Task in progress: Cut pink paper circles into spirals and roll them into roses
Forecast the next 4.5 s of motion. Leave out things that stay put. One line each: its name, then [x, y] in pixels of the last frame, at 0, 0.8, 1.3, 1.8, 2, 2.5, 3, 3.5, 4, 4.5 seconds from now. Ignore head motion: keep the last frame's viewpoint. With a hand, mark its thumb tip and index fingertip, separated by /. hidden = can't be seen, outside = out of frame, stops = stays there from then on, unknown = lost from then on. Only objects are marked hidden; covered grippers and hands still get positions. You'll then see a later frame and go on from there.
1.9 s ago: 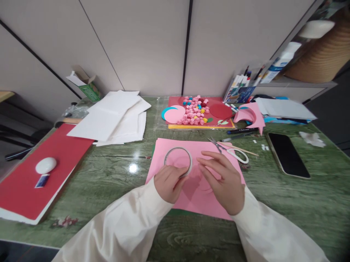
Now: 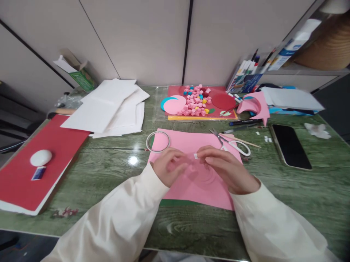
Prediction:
small white piece of tape: [196, 156] [192, 166] [193, 169] [202, 166] stops
left hand: [186, 164]/[185, 156] [191, 169]/[189, 170] [191, 168]/[191, 174] [191, 184]/[200, 171] [191, 184]/[199, 171] [190, 183]/[199, 171] [192, 185]/[202, 169] stops
right hand: [206, 159]/[199, 158] [202, 159]/[203, 159] [196, 168]/[197, 170] [201, 162]/[204, 165] [199, 162]/[202, 166] [200, 163]/[202, 166] [200, 163]/[202, 166] [202, 161]/[202, 164] [208, 159]/[201, 147] [205, 164]/[209, 156]

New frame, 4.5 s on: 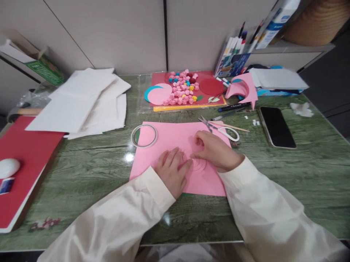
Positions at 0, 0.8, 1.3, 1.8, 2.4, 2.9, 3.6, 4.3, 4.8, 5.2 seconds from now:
pink paper spiral: [197, 164] [197, 164] [197, 164] [194, 162] [190, 157] stops
left hand: [184, 175]/[192, 162] [182, 174]/[191, 160] [182, 171]/[188, 157] [182, 148]/[182, 140] [185, 144]/[185, 141] [183, 142]/[185, 141] [189, 148]/[189, 142] [188, 146]/[189, 142] stops
right hand: [194, 154]/[197, 145] [192, 153]/[197, 143] [192, 155]/[196, 145] [192, 159]/[199, 143] [191, 157]/[197, 146] [194, 155]/[195, 150] [196, 150]/[197, 147] [196, 148]/[196, 145] stops

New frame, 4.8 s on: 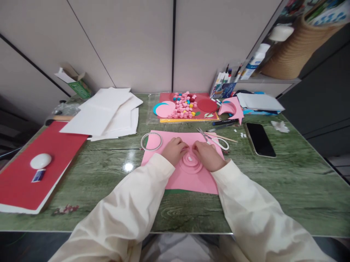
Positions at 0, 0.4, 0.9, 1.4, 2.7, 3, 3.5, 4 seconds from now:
pink paper spiral: [190, 159] [190, 160] [189, 155] [184, 162] stops
left hand: [188, 150]/[189, 147] [187, 150]/[187, 149] [189, 147]/[186, 148] [183, 151]/[180, 157] [185, 154]/[185, 157] stops
right hand: [195, 150]/[194, 150] [195, 151]/[195, 149] [193, 146]/[193, 145] [191, 149]/[187, 150] [190, 152]/[188, 151] [190, 150]/[187, 147] [186, 155]/[186, 152] [188, 155]/[187, 153]

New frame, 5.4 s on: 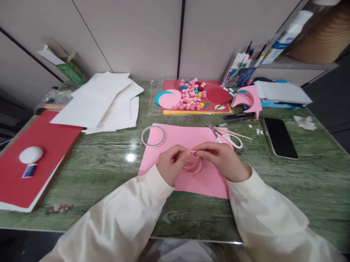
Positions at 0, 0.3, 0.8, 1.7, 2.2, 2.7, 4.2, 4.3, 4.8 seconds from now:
left hand: [190, 153]/[191, 155] [190, 153]/[191, 156] [190, 153]/[190, 156] [190, 153]/[191, 157] [193, 157]/[192, 156] [196, 160]/[194, 156] [201, 169]/[204, 161] [200, 169]/[204, 161] [203, 168]/[206, 166]
right hand: [197, 154]/[192, 152] [197, 153]/[192, 151] [197, 154]/[193, 153] [195, 155]/[194, 155] [195, 153]/[197, 155] [195, 154]/[200, 155] [193, 162]/[207, 157] [194, 161]/[207, 157] [197, 162]/[206, 161]

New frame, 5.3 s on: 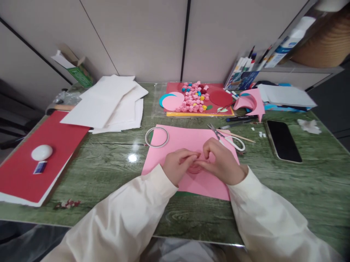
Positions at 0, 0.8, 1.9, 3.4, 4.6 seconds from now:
pink paper spiral: [195, 165] [196, 164] [199, 163] [202, 159] [196, 166]
left hand: [196, 157]/[201, 157] [193, 156]/[200, 155] [200, 171]/[205, 150] [209, 175]/[212, 165] [197, 156]/[190, 147]
right hand: [199, 158]/[208, 159] [199, 155]/[204, 158] [200, 154]/[204, 153] [198, 159]/[205, 164] [196, 157]/[203, 156]

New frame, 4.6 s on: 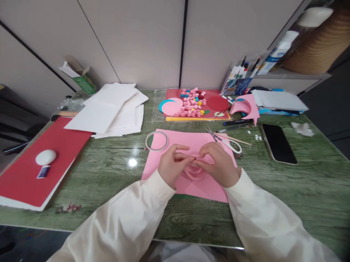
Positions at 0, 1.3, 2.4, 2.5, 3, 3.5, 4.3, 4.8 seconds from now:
left hand: [195, 158]/[189, 150] [195, 163]/[191, 153] [198, 167]/[194, 156] [195, 164]/[192, 154] [194, 161]/[189, 154] [196, 164]/[192, 155] [194, 162]/[190, 152] [198, 167]/[195, 157]
right hand: [195, 160]/[201, 158] [195, 162]/[193, 159] [195, 164]/[196, 165] [195, 162]/[194, 161] [195, 160]/[185, 157] [195, 161]/[195, 162] [194, 162]/[184, 157] [194, 164]/[197, 166]

